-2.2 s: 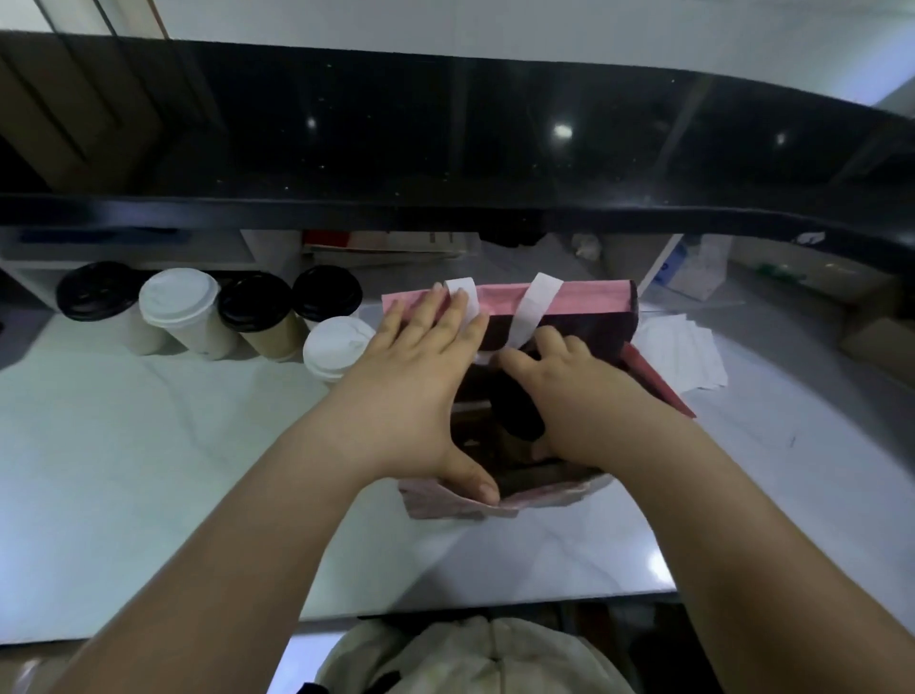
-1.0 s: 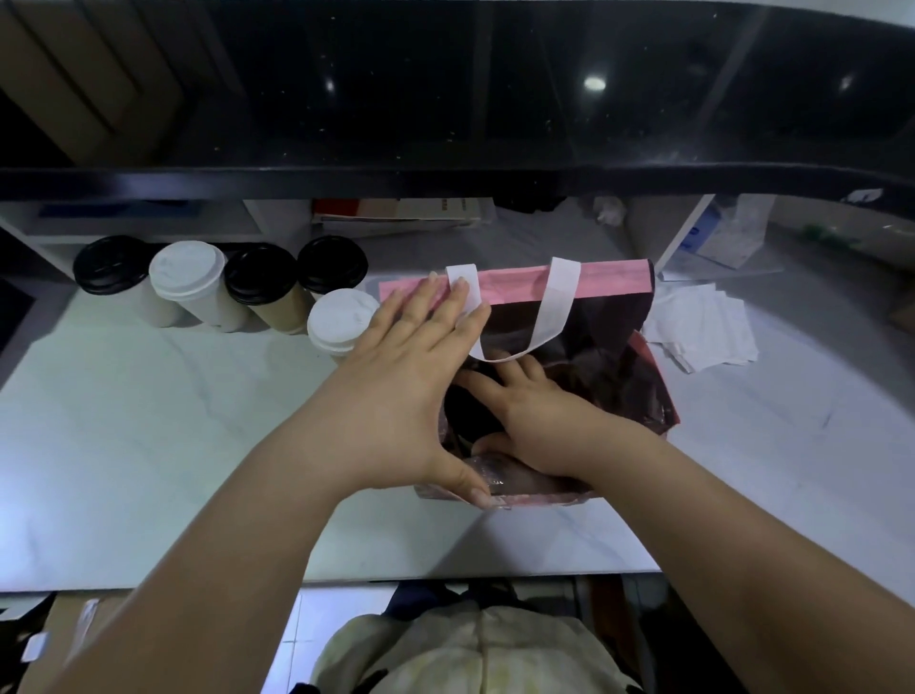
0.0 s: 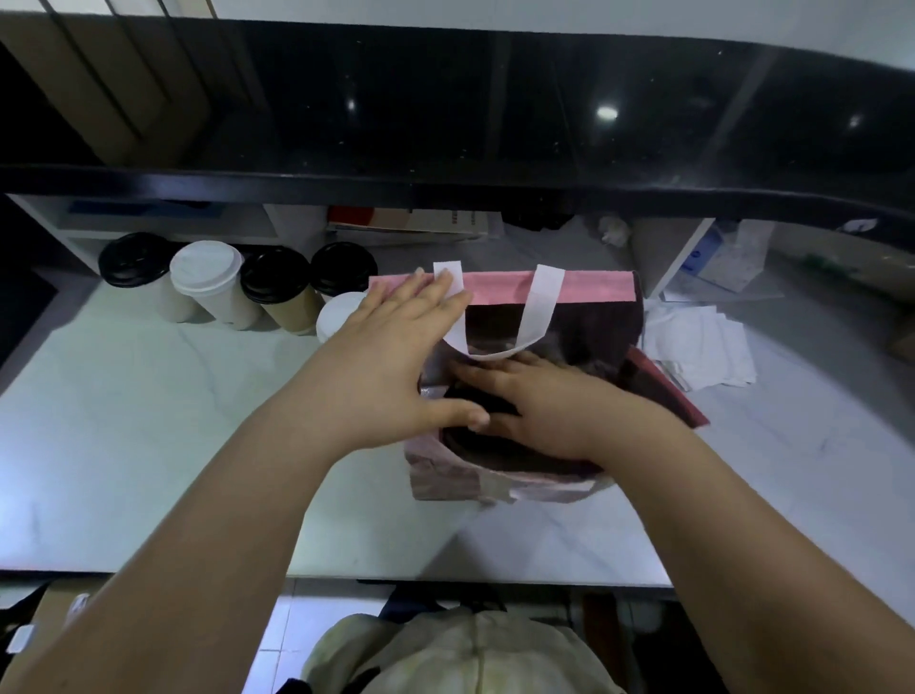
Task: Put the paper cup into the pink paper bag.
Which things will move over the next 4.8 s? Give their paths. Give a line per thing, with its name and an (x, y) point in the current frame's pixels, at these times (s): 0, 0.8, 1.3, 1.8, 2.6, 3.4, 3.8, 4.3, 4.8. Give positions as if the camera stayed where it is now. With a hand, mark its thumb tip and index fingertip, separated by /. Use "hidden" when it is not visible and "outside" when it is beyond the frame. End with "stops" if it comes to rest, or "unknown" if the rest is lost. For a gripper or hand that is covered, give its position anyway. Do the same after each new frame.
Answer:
pink paper bag with white handles: (522, 386) (562, 367) (562, 367) (562, 367) (562, 367) (515, 391) (513, 383) stops
brown paper cup with white lid: (336, 316) (336, 316) (336, 316) (364, 329) (252, 299) (599, 313) (590, 356) (568, 375) (565, 404)
left hand: (491, 419)/(478, 273) (219, 334)/(221, 299) (208, 395)/(212, 363) (250, 396)/(252, 368) (193, 344)/(161, 276) (551, 366)/(544, 346) (533, 463)/(520, 281) (542, 491)/(535, 284) (545, 493)/(539, 283)
right hand: (465, 414)/(444, 354) (233, 359)/(214, 312) (283, 353)/(292, 291) (330, 352)/(354, 308) (251, 347)/(188, 245) (599, 340)/(620, 215) (589, 394)/(594, 311) (580, 421)/(567, 328) (581, 431)/(557, 358)

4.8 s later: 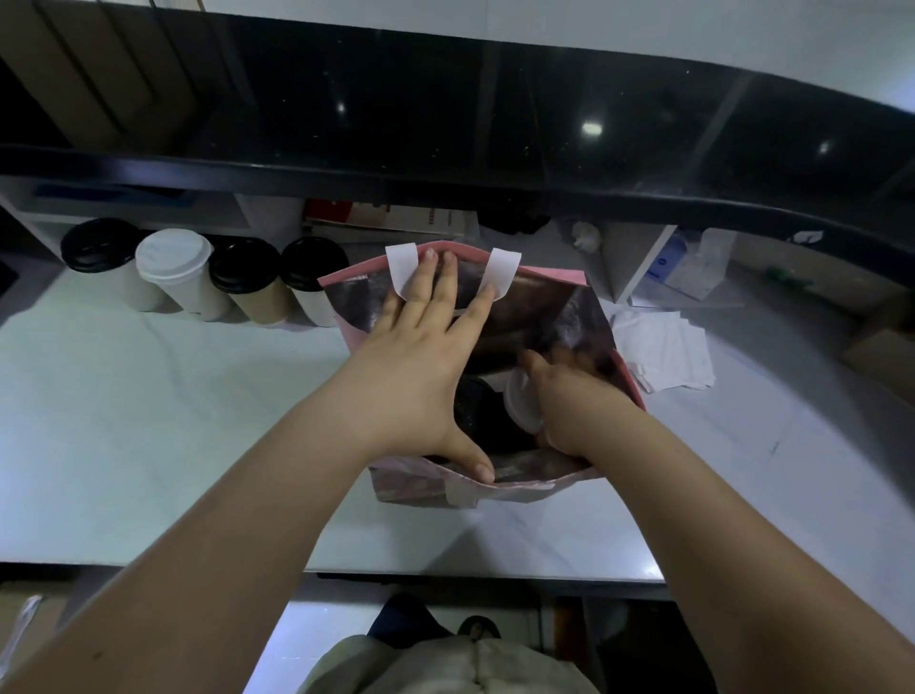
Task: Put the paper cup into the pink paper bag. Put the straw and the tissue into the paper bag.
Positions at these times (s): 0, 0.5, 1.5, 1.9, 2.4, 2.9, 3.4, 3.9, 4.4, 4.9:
pink paper bag with white handles: (483, 379) (482, 383) (480, 379) (497, 403) (483, 395) stops
brown paper cup with white lid: (526, 399) (501, 395) (512, 396) stops
wrapped black straws: hidden hidden hidden hidden hidden hidden (507, 315) (494, 307) (514, 292) (529, 255)
left hand: (495, 479)/(495, 275) (491, 487)/(500, 289) (495, 414)/(495, 277) (457, 297)/(462, 245) (464, 190)/(486, 167) (458, 263)/(482, 242) (476, 309)/(489, 295) (473, 308)/(481, 289) (465, 289)/(475, 267) (429, 238)/(441, 205)
right hand: (540, 425)/(520, 354) (485, 431)/(493, 344) (467, 420)/(491, 344) (505, 346)/(500, 304) (520, 209)/(501, 186) (595, 259)/(583, 240) (550, 327)/(542, 317) (515, 318)/(516, 313) (536, 293)/(533, 294) (570, 267)/(567, 270)

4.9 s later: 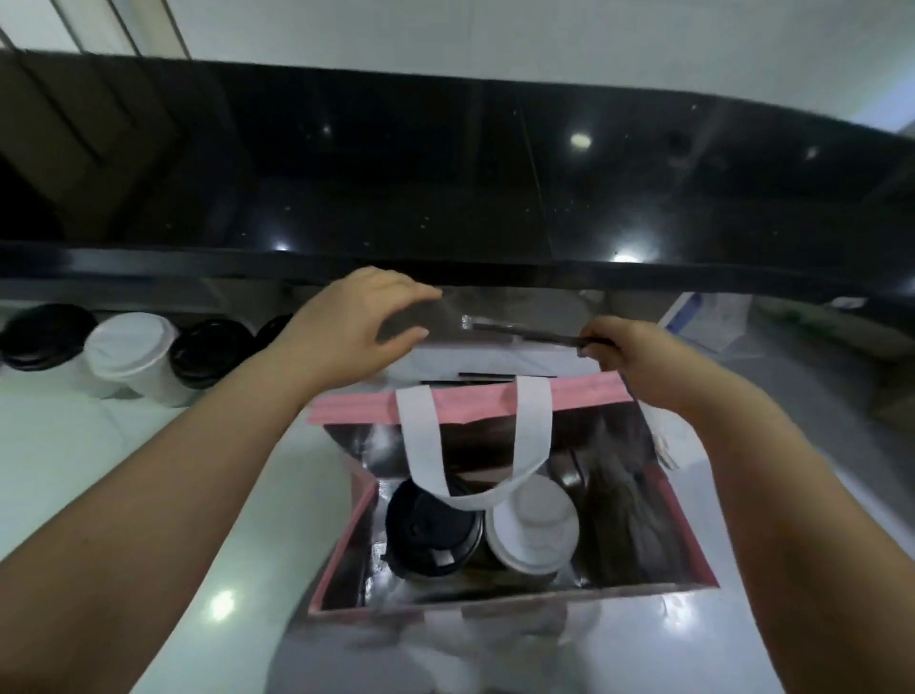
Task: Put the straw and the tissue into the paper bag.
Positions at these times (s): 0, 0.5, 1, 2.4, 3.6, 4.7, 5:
wrapped black straws: (536, 335) (493, 262) (500, 341) hidden hidden hidden hidden
white tissue: (675, 436) (675, 436) (675, 436) (675, 436) (675, 436) (693, 432) (709, 439)
left hand: (422, 331)/(434, 290) (355, 291)/(368, 240) (419, 478)/(443, 427) (799, 512)/(802, 436) (710, 465)/(697, 424) (691, 453)/(685, 402) (696, 467)/(689, 415)
right hand: (583, 347)/(580, 351) (571, 292)/(560, 298) (485, 440)/(464, 425) (826, 545)/(826, 475) (746, 478)/(738, 458) (709, 437)/(724, 423) (739, 450)/(753, 448)

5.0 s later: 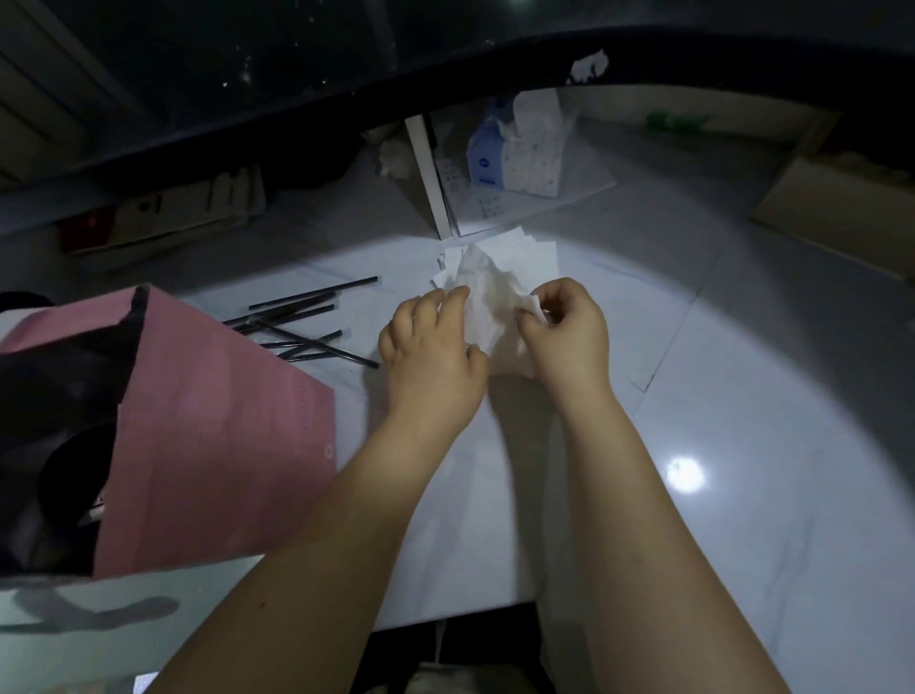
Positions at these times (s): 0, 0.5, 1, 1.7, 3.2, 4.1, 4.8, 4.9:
pink paper bag with white handles: (157, 444) (157, 444) (157, 444) (164, 455) (160, 480) (168, 502) stops
white tissue: (497, 308) (542, 305) outside outside hidden hidden hidden hidden
left hand: (470, 346)/(458, 286) (467, 303)/(460, 211) outside outside outside outside outside outside
right hand: (523, 312)/(529, 306) (584, 283)/(594, 258) unknown

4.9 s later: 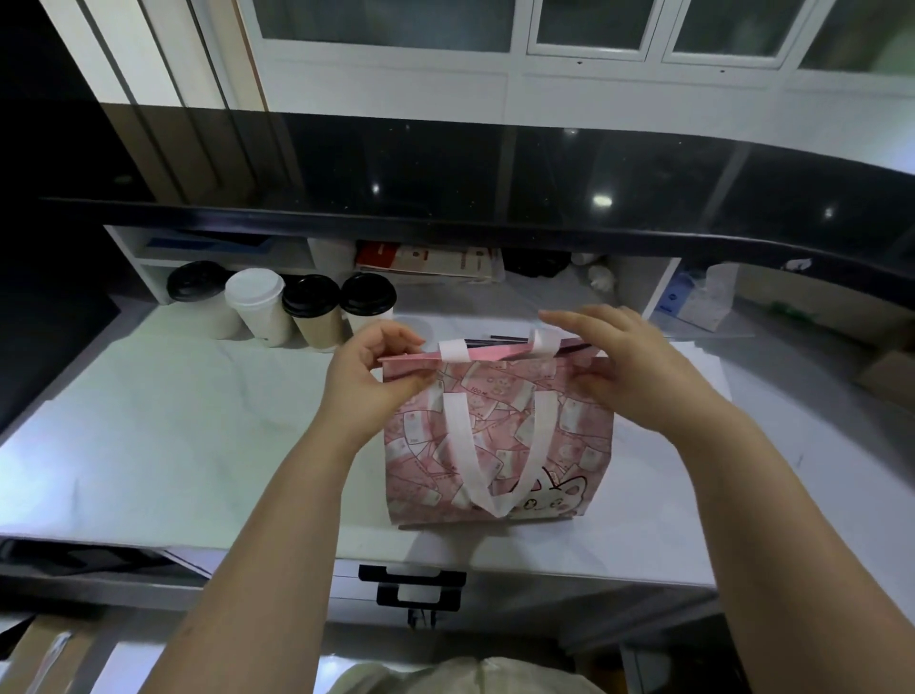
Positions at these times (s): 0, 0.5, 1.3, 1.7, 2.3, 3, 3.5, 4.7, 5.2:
pink paper bag with white handles: (497, 432) (498, 441) (503, 436) (496, 436) (494, 433) (494, 423) (493, 418) (518, 390) (528, 393)
left hand: (438, 376)/(422, 342) (436, 376)/(426, 341) (430, 372)/(423, 344) (428, 378)/(420, 348) (404, 380)/(408, 372) (410, 360)/(421, 354) (485, 344)/(499, 339) (443, 308)/(449, 284) (513, 465)/(499, 418)
right hand: (575, 373)/(543, 310) (531, 315)/(556, 330) (615, 441)/(592, 403) (584, 386)/(591, 368) (603, 390)/(593, 375) (593, 369)/(586, 369) (514, 349)/(510, 346) (612, 351)/(600, 345) (550, 409)/(580, 379)

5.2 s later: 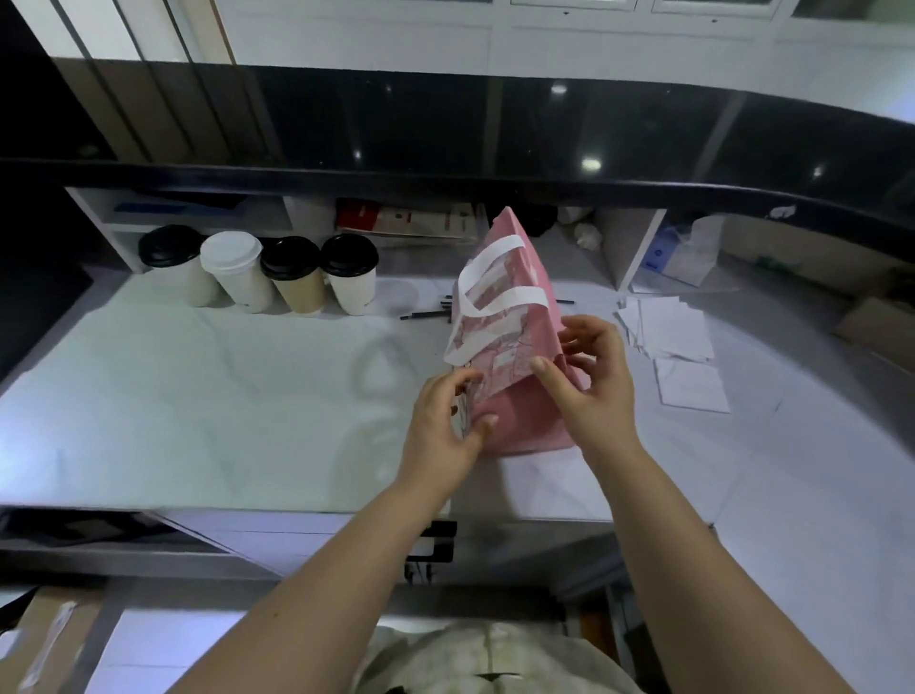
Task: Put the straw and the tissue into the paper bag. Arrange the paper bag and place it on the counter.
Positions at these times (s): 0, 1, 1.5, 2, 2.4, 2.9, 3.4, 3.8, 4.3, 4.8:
pink paper bag with white handles: (512, 343) (521, 355) (519, 354) (528, 362) (522, 355) (528, 343) (522, 324) (528, 305) (805, 226) hidden
left hand: (499, 416)/(483, 370) (495, 430)/(475, 424) (493, 447)/(487, 456) (402, 351)/(389, 330) (442, 321)/(440, 317) (445, 368)/(437, 359) (436, 374)/(432, 366) (423, 344)/(429, 332) (609, 235)/(613, 225) unknown
right hand: (533, 357)/(563, 327) (555, 438)/(566, 428) (583, 431)/(579, 432) (584, 389)/(603, 378) (596, 358)/(600, 356) (586, 382)/(594, 381) (602, 381)/(603, 373) (613, 370)/(618, 359) outside unknown

